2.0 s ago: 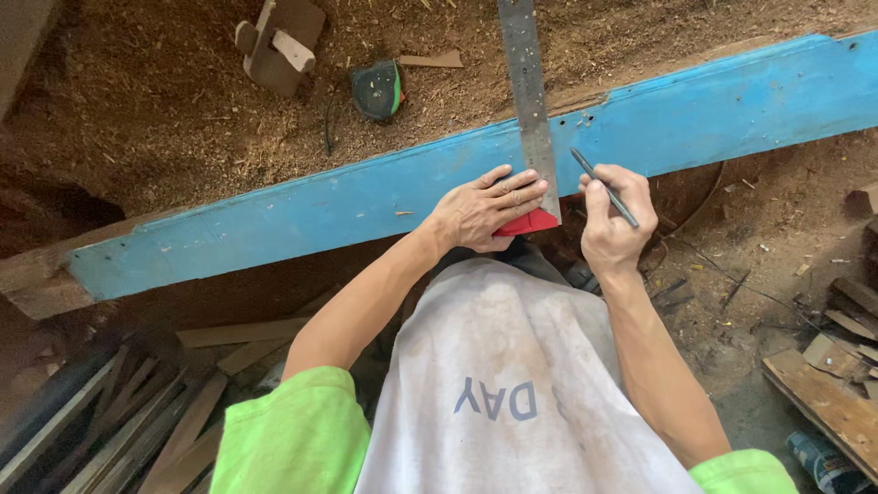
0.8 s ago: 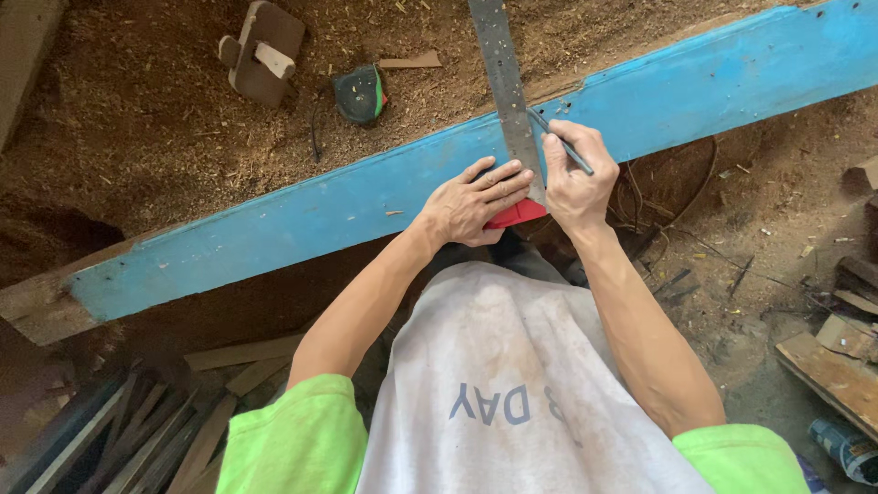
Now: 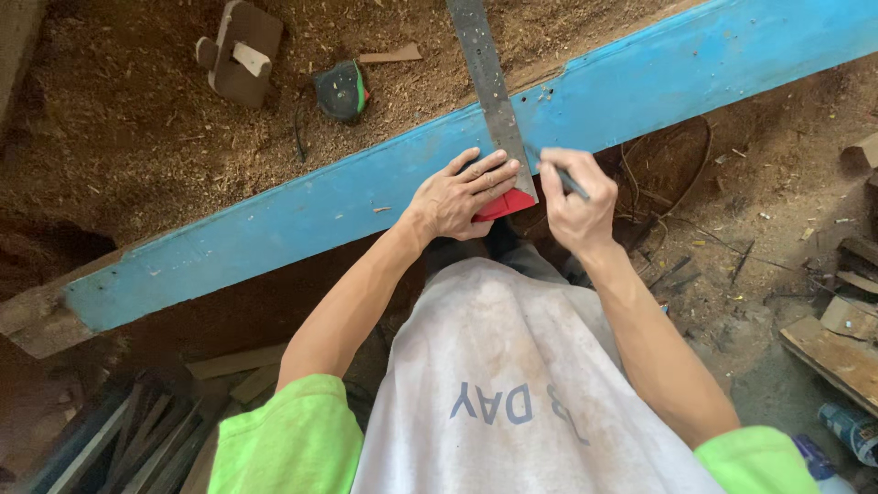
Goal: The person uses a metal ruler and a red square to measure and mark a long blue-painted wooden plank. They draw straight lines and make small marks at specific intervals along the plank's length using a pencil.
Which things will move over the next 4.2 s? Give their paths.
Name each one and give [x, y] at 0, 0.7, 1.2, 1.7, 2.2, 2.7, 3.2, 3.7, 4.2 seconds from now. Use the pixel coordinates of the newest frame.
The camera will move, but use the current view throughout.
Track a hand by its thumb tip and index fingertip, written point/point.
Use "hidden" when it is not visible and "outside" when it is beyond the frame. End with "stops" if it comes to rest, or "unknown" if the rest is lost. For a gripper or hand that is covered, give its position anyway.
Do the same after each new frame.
steel try square with red handle: [498, 110] [550, 88] [548, 89] [549, 92] [549, 91] [545, 120] [430, 181] [455, 156] [479, 142]
dark pencil: [562, 176] [656, 188] [625, 114] [632, 178] [618, 125] [673, 225] [584, 199] [624, 131] [646, 99]
left hand: [487, 226]/[515, 176] [535, 214]/[565, 157] [533, 210]/[564, 157] [532, 210]/[564, 156] [531, 215]/[565, 158] [537, 218]/[550, 187] [352, 192]/[367, 201] [406, 178]/[397, 199] [432, 169]/[419, 193]
right hand: [552, 169]/[552, 160] [655, 176]/[648, 172] [617, 104]/[615, 94] [622, 168]/[621, 163] [608, 119]/[608, 113] [673, 199]/[647, 212] [591, 161]/[577, 162] [592, 117]/[596, 111] [608, 101]/[613, 91]

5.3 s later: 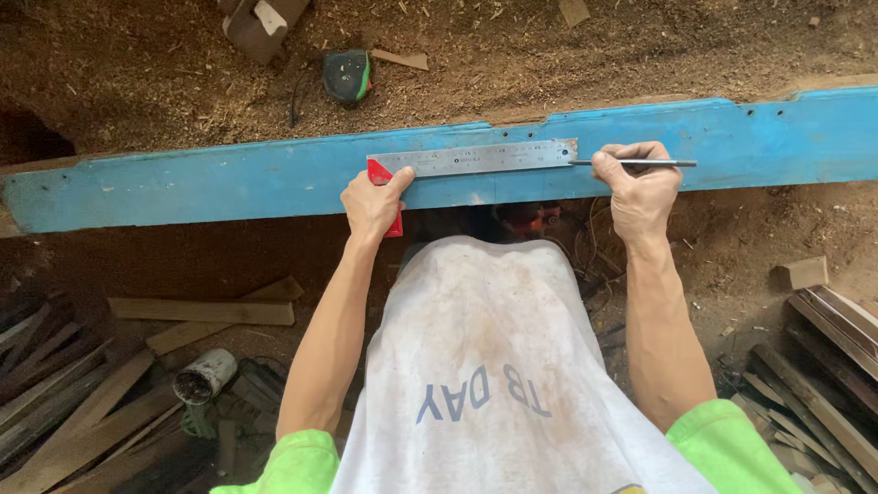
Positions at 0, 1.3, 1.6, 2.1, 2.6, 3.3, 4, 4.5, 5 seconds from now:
steel try square with red handle: [457, 162] [460, 161] [459, 161] [458, 163] [455, 163] [454, 161] [452, 161] [390, 115] [468, 145]
dark pencil: [634, 162] [605, 122] [604, 121] [604, 125] [626, 130] [526, 135] [524, 132] [599, 131] [512, 224]
left hand: [413, 170]/[395, 190] [411, 169]/[397, 190] [411, 169]/[397, 189] [410, 169]/[397, 190] [407, 169]/[396, 192] [406, 169]/[396, 192] [406, 170]/[393, 190] [373, 165]/[363, 169] [450, 247]/[466, 218]
right hand: [606, 149]/[619, 152] [568, 130]/[572, 128] [568, 129]/[572, 129] [568, 130]/[571, 129] [587, 123]/[590, 121] [498, 143]/[497, 137] [496, 139]/[497, 137] [567, 132]/[545, 149] [476, 228]/[492, 243]

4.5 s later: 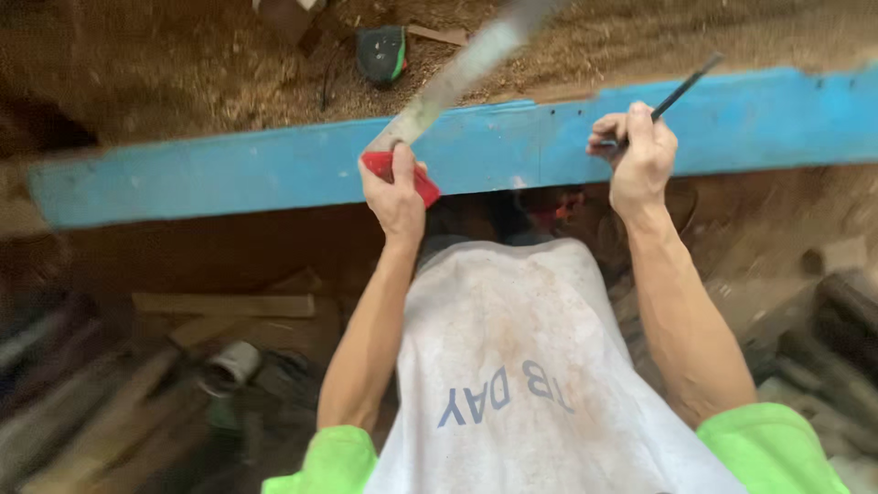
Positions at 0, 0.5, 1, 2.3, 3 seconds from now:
steel try square with red handle: [436, 93] [511, 126] [514, 120] stops
dark pencil: [664, 104] [557, 208] [565, 203] [571, 187] [565, 171]
left hand: [418, 147]/[406, 153] [491, 234]/[510, 203] [467, 226]/[510, 184] stops
right hand: [628, 107]/[600, 126] [518, 214]/[535, 229] [530, 202]/[538, 222] [562, 174]/[561, 165] [557, 159]/[559, 150]

